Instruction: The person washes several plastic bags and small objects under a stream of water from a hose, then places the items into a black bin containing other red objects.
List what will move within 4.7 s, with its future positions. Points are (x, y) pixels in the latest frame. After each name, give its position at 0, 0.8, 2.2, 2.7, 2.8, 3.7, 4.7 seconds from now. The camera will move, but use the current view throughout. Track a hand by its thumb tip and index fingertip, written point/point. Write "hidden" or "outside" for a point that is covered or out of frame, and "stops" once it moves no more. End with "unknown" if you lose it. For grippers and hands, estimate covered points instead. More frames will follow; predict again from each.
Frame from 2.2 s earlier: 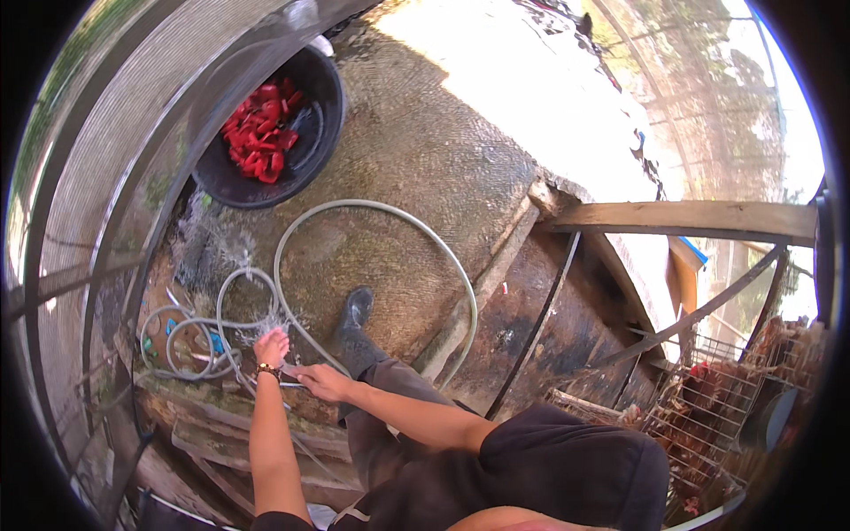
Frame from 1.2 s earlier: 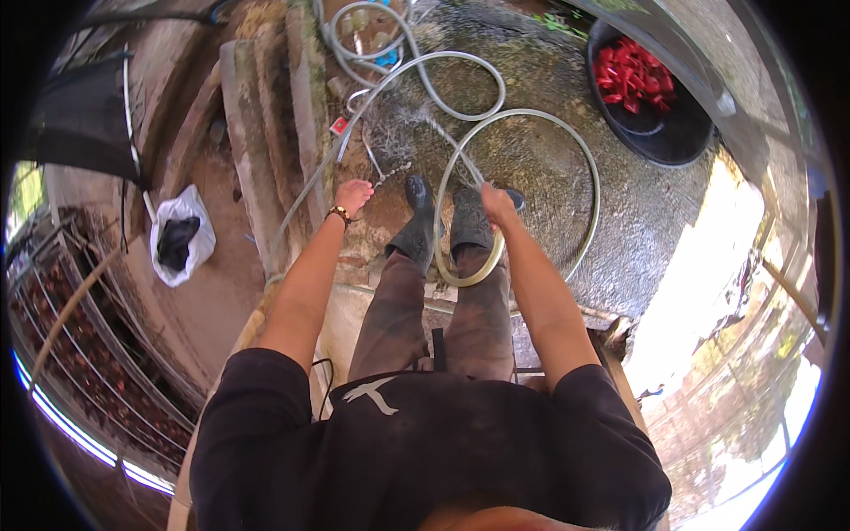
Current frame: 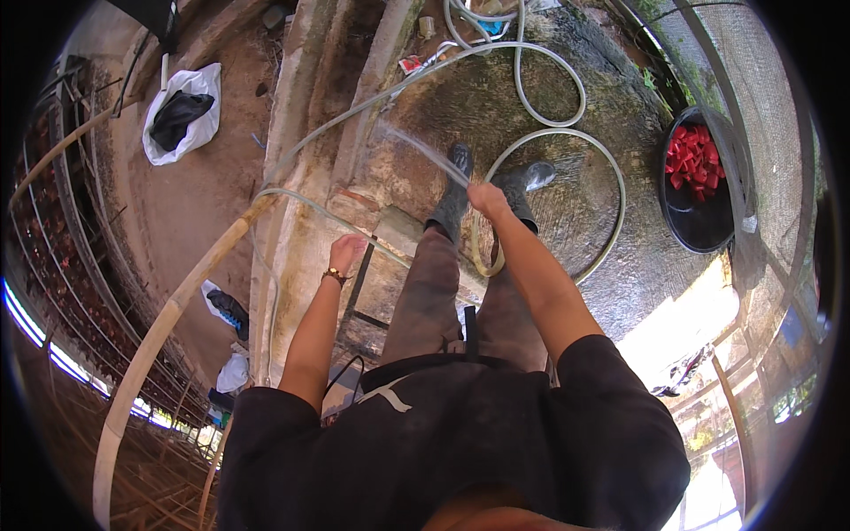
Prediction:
pale green water hose: (558, 131) (564, 132) (589, 122) (587, 115) (592, 117) (611, 126) (613, 138)
gray coiled hose: (515, 48) (515, 48) (515, 48) (516, 45) (520, 45) (529, 18) outside
left hand: (357, 237)/(362, 236) (359, 224)/(363, 222) (448, 85)/(448, 69) (471, 60)/(470, 51) (468, 66)/(467, 56) (389, 47)/(392, 39) (303, 66)/(293, 49)
right hand: (469, 186)/(477, 196) (466, 200)/(474, 212) (474, 146)/(468, 160) (457, 116)/(446, 128) (457, 112)/(446, 125) (425, 114)/(416, 134) (496, 96)/(476, 114)

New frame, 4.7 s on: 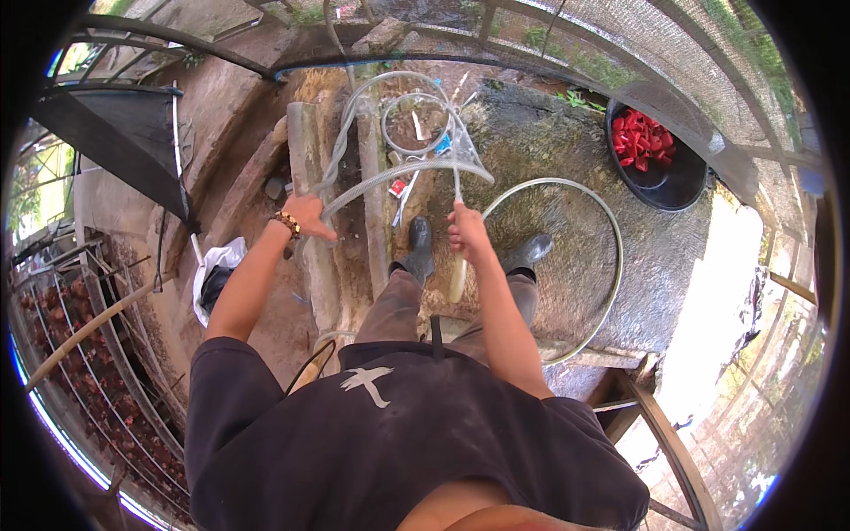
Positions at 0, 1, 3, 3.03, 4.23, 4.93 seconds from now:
pale green water hose: (547, 181) (542, 180) (535, 162) (536, 161) (565, 183) (565, 187)
gray coiled hose: (398, 146) (349, 119) (296, 127) stops
left hand: (327, 230)/(315, 219) (166, 306)/(164, 310) (298, 122)/(293, 116) (323, 131)/(320, 125) (296, 264)/(297, 269) (300, 374)/(305, 373)
right hand: (459, 201)/(453, 220) (474, 223)/(473, 239) (434, 221)/(430, 237) (433, 219)/(428, 236) (483, 272)/(486, 282) (489, 264)/(484, 274)

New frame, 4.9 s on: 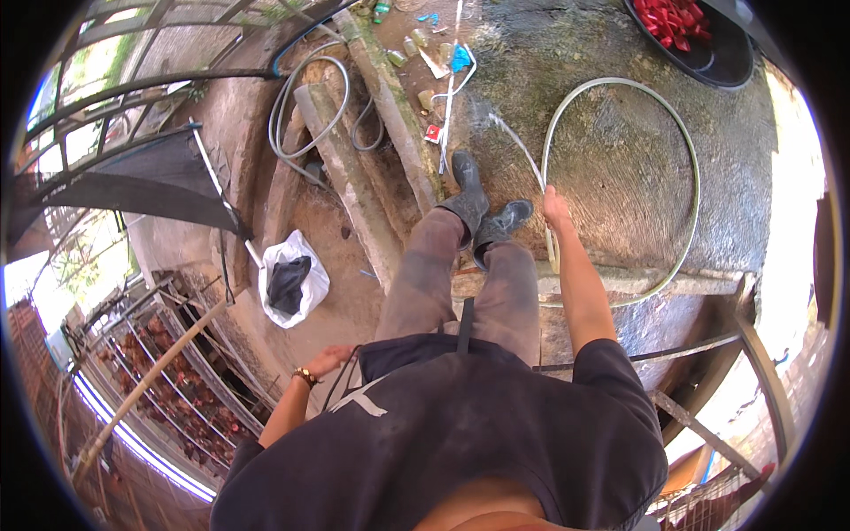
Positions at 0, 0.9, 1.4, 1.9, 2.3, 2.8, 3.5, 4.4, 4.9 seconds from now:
pale green water hose: (608, 81) (541, 87) (547, 81) (583, 98) (590, 99) (607, 107) (597, 103) (591, 96) (591, 97)
small red and white packet: (433, 134) (433, 134) (433, 134) (433, 134) (433, 134) (433, 134) (433, 134) (419, 116) (409, 104)
left hand: (350, 350)/(358, 348) (315, 391)/(321, 393) (270, 343)/(275, 348) (255, 315)/(255, 320) (327, 139)/(331, 133) (433, 160)/(437, 158) (429, 164)/(432, 158) (441, 120)/(437, 118) (424, 92)/(420, 81)
right hand: (548, 188)/(547, 202) (548, 184)/(553, 211) (512, 200)/(532, 219) (483, 200)/(496, 214) (477, 187)/(490, 199) (461, 182)/(470, 193) (453, 171)/(459, 183) (448, 155)/(452, 169) (441, 148)/(446, 159)

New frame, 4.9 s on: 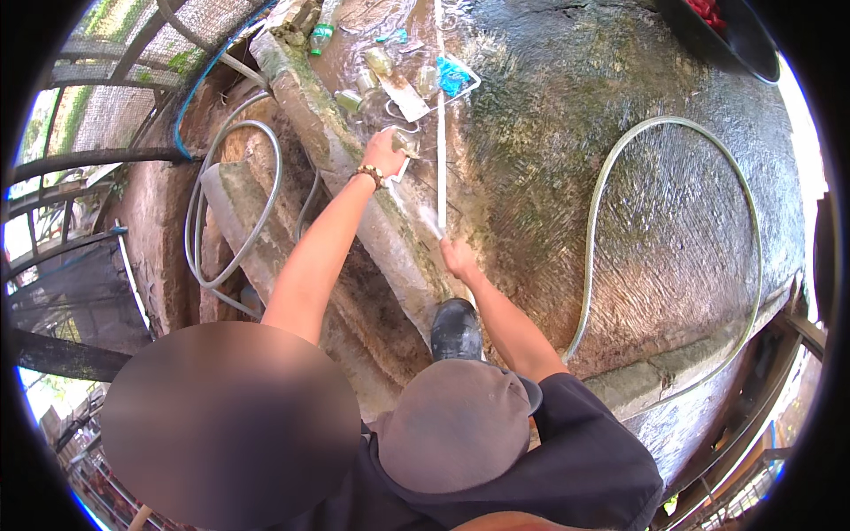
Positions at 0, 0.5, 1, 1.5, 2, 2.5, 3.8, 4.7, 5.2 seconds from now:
small red and white packet: (397, 169) (363, 114) stops
left hand: (404, 151)/(395, 133) (433, 240)/(434, 222) (432, 250)/(427, 239) (420, 245)/(410, 237) (420, 247)/(412, 239) (422, 249)/(413, 240) (428, 250)/(418, 241) stops
right hand: (444, 241)/(452, 258) (469, 223)/(469, 234) (442, 226)/(448, 240) (428, 220)/(435, 232) (426, 215)/(433, 229) (431, 213)/(435, 227) (460, 203)/(462, 217) (474, 191)/(471, 208) (475, 185)/(471, 204)

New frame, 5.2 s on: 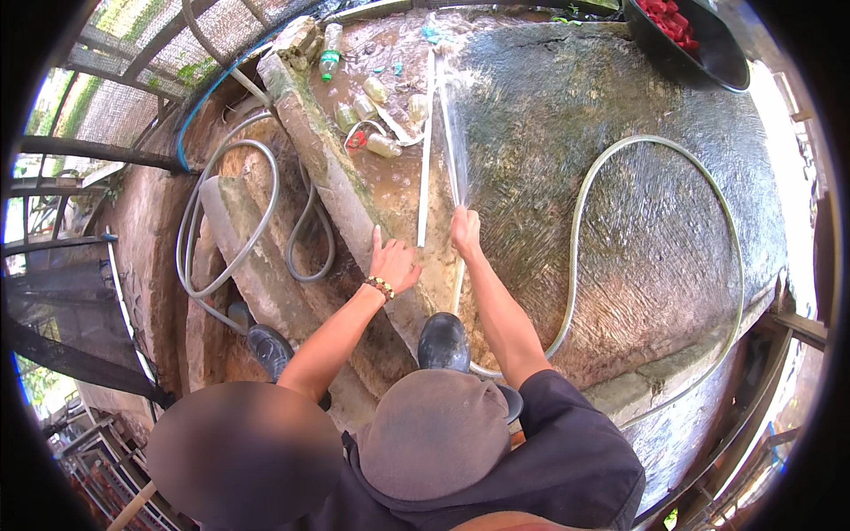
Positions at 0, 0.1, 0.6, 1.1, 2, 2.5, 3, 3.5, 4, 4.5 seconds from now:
pale green water hose: (637, 138) (643, 139) (640, 139) (631, 141) (588, 136) (549, 83) (578, 79) (563, 76) (560, 73) (570, 73)
small greenish glass jar: (417, 108) (417, 108) (417, 108) (417, 108) (417, 108) (417, 108) (417, 108) (419, 109) (387, 114) (376, 129)
left hand: (418, 266)/(408, 257) (420, 265)/(409, 255) (419, 262)/(413, 251) (420, 263)/(410, 253) (400, 184)/(403, 185) (390, 145)/(399, 153) (372, 157)/(382, 168) (370, 163)/(377, 171) (383, 157)/(391, 169) (379, 161)/(387, 169)
right hand: (460, 207)/(457, 226) (461, 206)/(457, 224) (455, 207)/(454, 222) (449, 210)/(448, 227) (414, 215)/(423, 224) (347, 134)/(362, 146) (382, 128)/(398, 134) (412, 111)/(419, 102) (395, 104)/(381, 113) (383, 116)/(381, 119)

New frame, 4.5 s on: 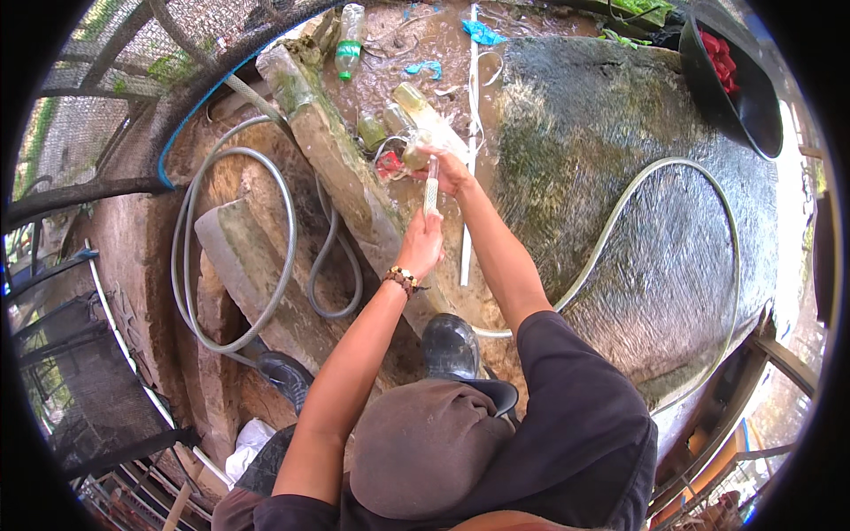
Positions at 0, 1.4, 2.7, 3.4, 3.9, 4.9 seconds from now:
pale green water hose: (664, 162) (667, 171) (652, 170) (654, 167) (682, 166) (725, 186)
small greenish glass jar: (417, 154) (470, 148) (502, 295) (436, 162) (420, 158) (453, 230)
left hand: (437, 214)/(443, 221) (437, 214)/(442, 223) (428, 223)/(431, 228) (422, 221)/(427, 230) (421, 223)/(423, 224) (406, 219)/(411, 226)
right hand: (427, 140)/(422, 140) (447, 153)/(470, 133) (487, 292)/(508, 282) (429, 179)/(444, 157) (417, 190)/(423, 162) (440, 252)/(448, 233)

